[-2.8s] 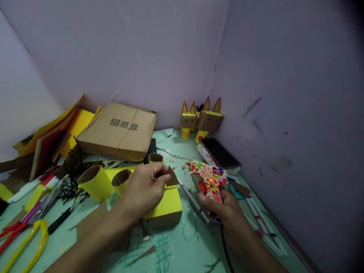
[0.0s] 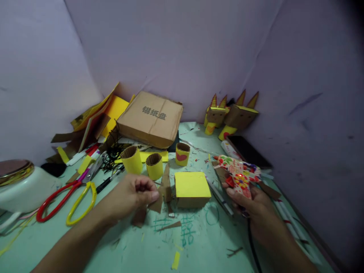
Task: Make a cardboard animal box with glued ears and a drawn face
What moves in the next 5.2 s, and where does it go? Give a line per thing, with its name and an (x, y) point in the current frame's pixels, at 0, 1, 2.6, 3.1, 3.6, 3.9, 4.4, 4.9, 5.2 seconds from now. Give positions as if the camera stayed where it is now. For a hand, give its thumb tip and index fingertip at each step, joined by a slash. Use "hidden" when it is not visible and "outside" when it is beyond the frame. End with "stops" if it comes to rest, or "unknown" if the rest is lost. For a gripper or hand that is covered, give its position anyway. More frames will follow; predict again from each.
floral hot glue gun: (239, 173) (230, 152) (236, 153) (233, 153) (226, 155) (223, 157) stops
brown cardboard triangle ear: (157, 202) (204, 171) (208, 170) (205, 172) (198, 159) (203, 165) (202, 168) stops
brown cardboard triangle ear: (139, 217) (140, 215) (176, 169) (152, 214) stops
left hand: (161, 193)/(154, 199) (142, 202)/(134, 205) (174, 168)/(176, 166) (185, 172)/(187, 170) (195, 157)/(193, 160) (197, 163)/(197, 167) (196, 165)/(198, 170) stops
right hand: (225, 188)/(226, 184) (208, 170)/(215, 167) (211, 170)/(218, 167) (210, 172)/(217, 169) unknown

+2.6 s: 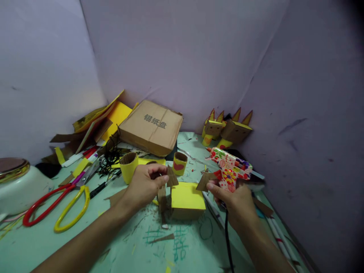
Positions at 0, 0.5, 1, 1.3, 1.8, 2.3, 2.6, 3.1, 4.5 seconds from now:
floral hot glue gun: (230, 167) (227, 167) (221, 169) (218, 169) (217, 169) (217, 169) (217, 170) (216, 170) (209, 174)
brown cardboard triangle ear: (203, 182) (201, 184) (194, 170) (199, 176) (198, 179) stops
brown cardboard triangle ear: (172, 178) (144, 224) stops
left hand: (171, 178)/(173, 176) (181, 182)/(183, 180) (191, 168)/(190, 171) (193, 174)/(193, 178) (192, 176)/(194, 181) (193, 177)/(194, 182) (193, 178)/(195, 183) (194, 179)/(196, 185) (195, 181)/(194, 188)

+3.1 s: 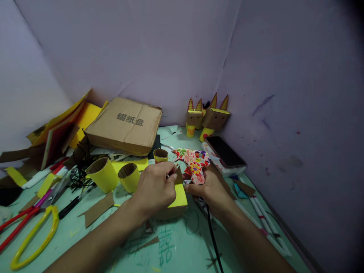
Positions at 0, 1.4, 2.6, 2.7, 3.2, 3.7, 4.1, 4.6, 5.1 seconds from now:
floral hot glue gun: (195, 162) (188, 167) stops
left hand: (173, 176)/(174, 182) (174, 178)/(173, 185) (174, 178)/(168, 187) (174, 178)/(168, 187) (174, 178)/(169, 187) (178, 175)/(176, 181) (177, 177)/(176, 181) (173, 178)/(175, 182) (172, 178)/(170, 185)
right hand: (186, 187)/(183, 174) (176, 195)/(176, 179) (176, 194)/(177, 181) (176, 195)/(178, 182) (176, 194)/(176, 181) (176, 194)/(175, 180) (176, 194)/(176, 180) (177, 194)/(179, 183) (176, 194)/(178, 184)

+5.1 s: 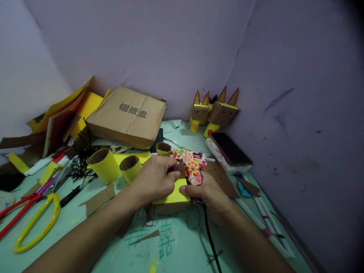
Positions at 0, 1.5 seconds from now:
floral hot glue gun: (192, 164) (227, 147)
left hand: (175, 173)/(173, 179) (130, 210)/(123, 217)
right hand: (180, 189)/(182, 179) (214, 159)/(208, 156)

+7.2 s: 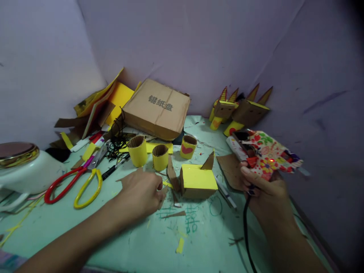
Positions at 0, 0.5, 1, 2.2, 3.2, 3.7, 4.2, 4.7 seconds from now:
floral hot glue gun: (266, 155) (251, 158) (248, 159) (238, 163) (235, 165) (243, 163) (239, 164) (236, 164)
brown cardboard triangle ear: hidden (165, 165) (186, 153) (185, 153) (185, 155) (186, 152) (187, 159) (188, 159)
left hand: (159, 192)/(155, 198) (167, 166)/(164, 174) (186, 153)/(187, 157) (185, 154)/(185, 156) (182, 153)/(185, 157) (182, 154)/(184, 156) (183, 159)/(187, 162) (184, 161)/(187, 164)
right hand: (240, 167)/(249, 162) (227, 167)/(230, 164) (226, 167)/(226, 168) (217, 178)/(212, 158) (213, 179)/(209, 160) (220, 174)/(217, 164) (216, 175)/(213, 163) (213, 177)/(211, 161)

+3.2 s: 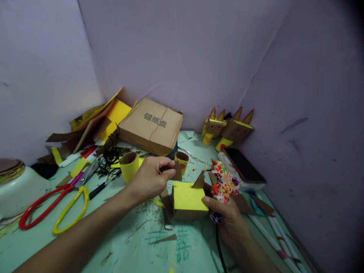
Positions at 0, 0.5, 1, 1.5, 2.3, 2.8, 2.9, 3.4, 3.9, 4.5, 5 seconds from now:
floral hot glue gun: (224, 183) (232, 181) (228, 182) (225, 182) (225, 182) (225, 181) (224, 182) (224, 181) (223, 181) (222, 186) (225, 183)
brown cardboard triangle ear: (177, 172) (177, 170) (179, 176) (180, 176) (180, 177) stops
left hand: (174, 171)/(177, 174) (174, 171)/(176, 174) (174, 177)/(178, 180) (176, 179)/(179, 181) (176, 179)/(177, 183) stops
right hand: (204, 197)/(200, 177) (211, 193)/(209, 181) (207, 194)/(204, 180) (204, 195)/(203, 178) (203, 195)/(204, 176) (203, 195)/(202, 177) (203, 195)/(203, 177) (202, 194)/(202, 177) (203, 195)/(202, 177) (204, 196)/(202, 181) (205, 193)/(203, 182)

